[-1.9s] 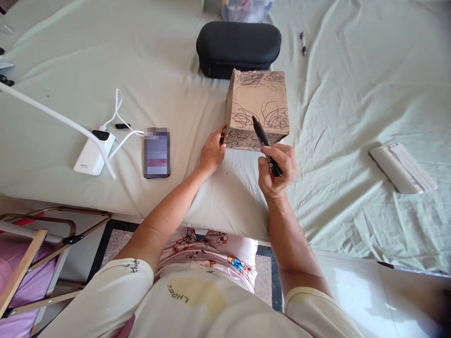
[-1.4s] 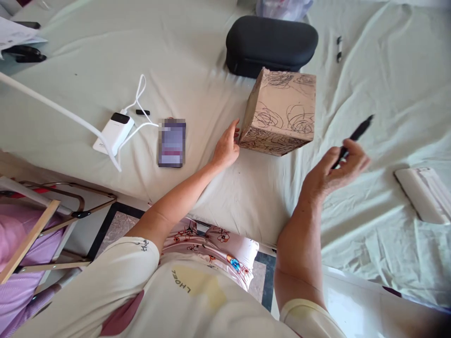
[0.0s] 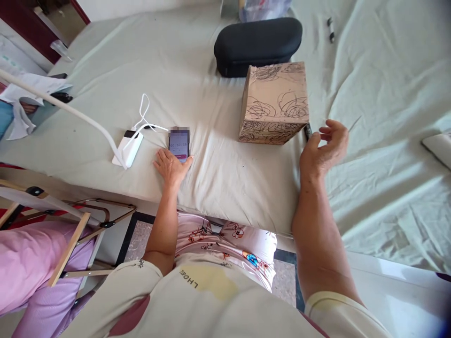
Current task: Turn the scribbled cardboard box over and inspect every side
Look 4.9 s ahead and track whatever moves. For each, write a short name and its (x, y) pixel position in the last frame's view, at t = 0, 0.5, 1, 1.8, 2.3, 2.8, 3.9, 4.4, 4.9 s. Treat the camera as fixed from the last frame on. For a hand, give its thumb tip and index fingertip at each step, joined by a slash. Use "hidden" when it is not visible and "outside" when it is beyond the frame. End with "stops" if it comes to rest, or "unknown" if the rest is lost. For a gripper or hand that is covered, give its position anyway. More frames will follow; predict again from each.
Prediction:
scribbled cardboard box: (275, 103) (275, 103) (275, 103) (275, 103) (275, 104) (281, 97) (276, 92) (272, 95) (265, 94)
smartphone with lit timer screen: (179, 144) (215, 147) (241, 135) (182, 143) (181, 147) stops
left hand: (190, 157)/(167, 150) (223, 168)/(200, 152) (252, 157)/(224, 143) (189, 157)/(170, 147) (248, 141)/(243, 122) (242, 125)/(247, 128) (241, 132)/(233, 116) (244, 137)/(240, 132) (244, 134)/(241, 138)
right hand: (314, 133)/(322, 123) (308, 130)/(313, 126) (241, 178)/(242, 170) (306, 130)/(310, 123) (274, 141)/(298, 119) unknown

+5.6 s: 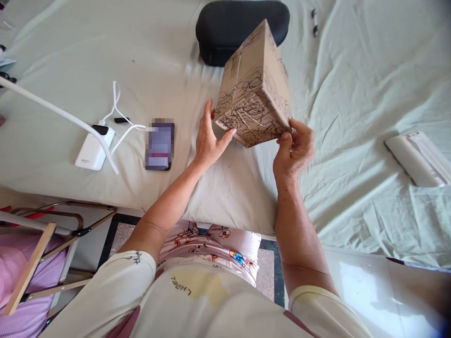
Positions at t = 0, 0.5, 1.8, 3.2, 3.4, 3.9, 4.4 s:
scribbled cardboard box: (255, 89) (253, 98) (252, 93) (270, 82) (252, 100) (252, 99) (255, 99)
left hand: (232, 130)/(216, 101) (230, 133)/(219, 130) (228, 128)/(228, 109) (234, 133)/(235, 129) (205, 116)/(208, 116) (225, 117)/(218, 115) (233, 132)/(232, 106)
right hand: (284, 135)/(284, 122) (270, 135)/(275, 128) (258, 140)/(264, 132) (289, 133)/(291, 120) (285, 135)/(286, 126) (265, 138)/(270, 126) (256, 142)/(261, 138)

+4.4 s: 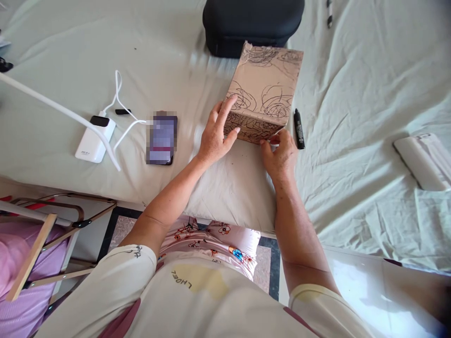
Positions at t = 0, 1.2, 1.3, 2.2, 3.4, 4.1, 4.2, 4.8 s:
scribbled cardboard box: (264, 93) (276, 83) (275, 83) (274, 82) (267, 86) (265, 90) (267, 89) (255, 84)
left hand: (239, 128)/(239, 100) (235, 125)/(232, 118) (234, 126)/(232, 120) (227, 135)/(230, 131) (244, 137)/(241, 139) (256, 146)/(253, 153) (258, 148)/(253, 155) (240, 122)/(241, 108)

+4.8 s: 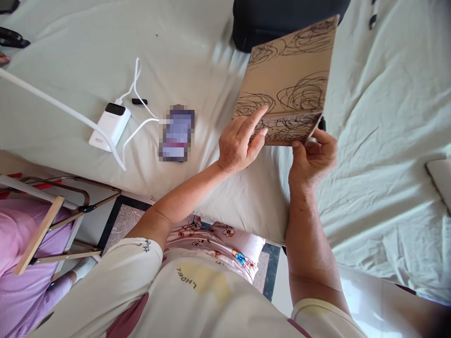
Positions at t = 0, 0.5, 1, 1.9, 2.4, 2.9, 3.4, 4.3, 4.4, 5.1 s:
scribbled cardboard box: (288, 84) (307, 92) (301, 84) (296, 84) (298, 84) (297, 84) (296, 84) (295, 86) (293, 85) (291, 88)
smartphone with lit timer screen: (177, 134) (177, 134) (177, 134) (190, 135) (217, 143) (212, 141) (201, 137) (170, 135) stops
left hand: (265, 125)/(268, 109) (258, 127)/(260, 125) (256, 134)/(256, 130) (192, 157)/(170, 138) (220, 165)/(193, 146) (213, 163)/(188, 144) (205, 160)/(178, 142) (198, 147)/(181, 121) (236, 132)/(224, 93) (240, 117)/(241, 105)
right hand: (294, 141)/(307, 129) (330, 147)/(338, 137) (285, 146)/(305, 131) (284, 145)/(298, 130) (283, 145)/(293, 137) (283, 146)/(295, 139) (282, 146)/(293, 140) (282, 146)/(291, 134) (282, 147)/(288, 137) (288, 140)/(291, 133)

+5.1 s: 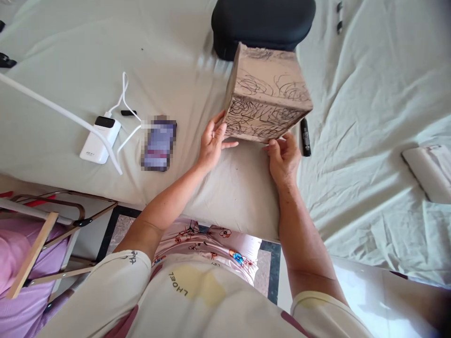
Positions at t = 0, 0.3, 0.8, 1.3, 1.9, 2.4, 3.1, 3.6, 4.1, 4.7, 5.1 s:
scribbled cardboard box: (268, 94) (269, 96) (266, 91) (283, 93) (278, 90) (276, 90) (272, 94) (271, 98) (268, 100) (277, 109) (273, 106)
left hand: (224, 123)/(225, 111) (227, 124)/(228, 114) (233, 129)/(212, 97) (234, 134)/(233, 122) (235, 131)/(234, 126) (240, 137)/(235, 120) (234, 133)/(233, 114) (228, 130)/(218, 108) (252, 145)/(252, 124) (230, 135)/(242, 121) (223, 128)/(225, 106)
right hand: (271, 141)/(274, 133) (271, 142)/(278, 135) (292, 139)/(296, 137) (303, 137)/(312, 132) (263, 144)/(275, 132) (282, 138)/(285, 136) (300, 138)/(302, 134) (280, 145)/(282, 135) (245, 158)/(247, 134) (288, 140)/(299, 121) (294, 139)/(299, 133)

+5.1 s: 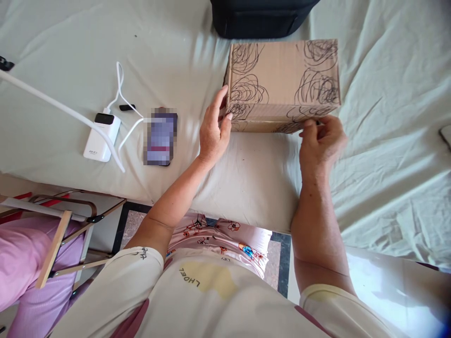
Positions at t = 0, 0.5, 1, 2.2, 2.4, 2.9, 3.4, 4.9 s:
scribbled cardboard box: (283, 84) (284, 84) (298, 97) (292, 65) (277, 87) (264, 76) (270, 79) (300, 72)
left hand: (227, 116)/(228, 90) (231, 115)/(223, 123) (231, 119)/(225, 93) (228, 114)/(218, 108) (226, 111)/(216, 96) (262, 140)/(257, 104) (259, 135)/(258, 110) (230, 113)/(240, 92)
right hand: (308, 122)/(314, 115) (286, 133)/(295, 136) (348, 124)/(353, 104) (311, 121)/(343, 97) (316, 122)/(330, 104) (261, 147)/(269, 119) (300, 124)/(325, 96) unknown

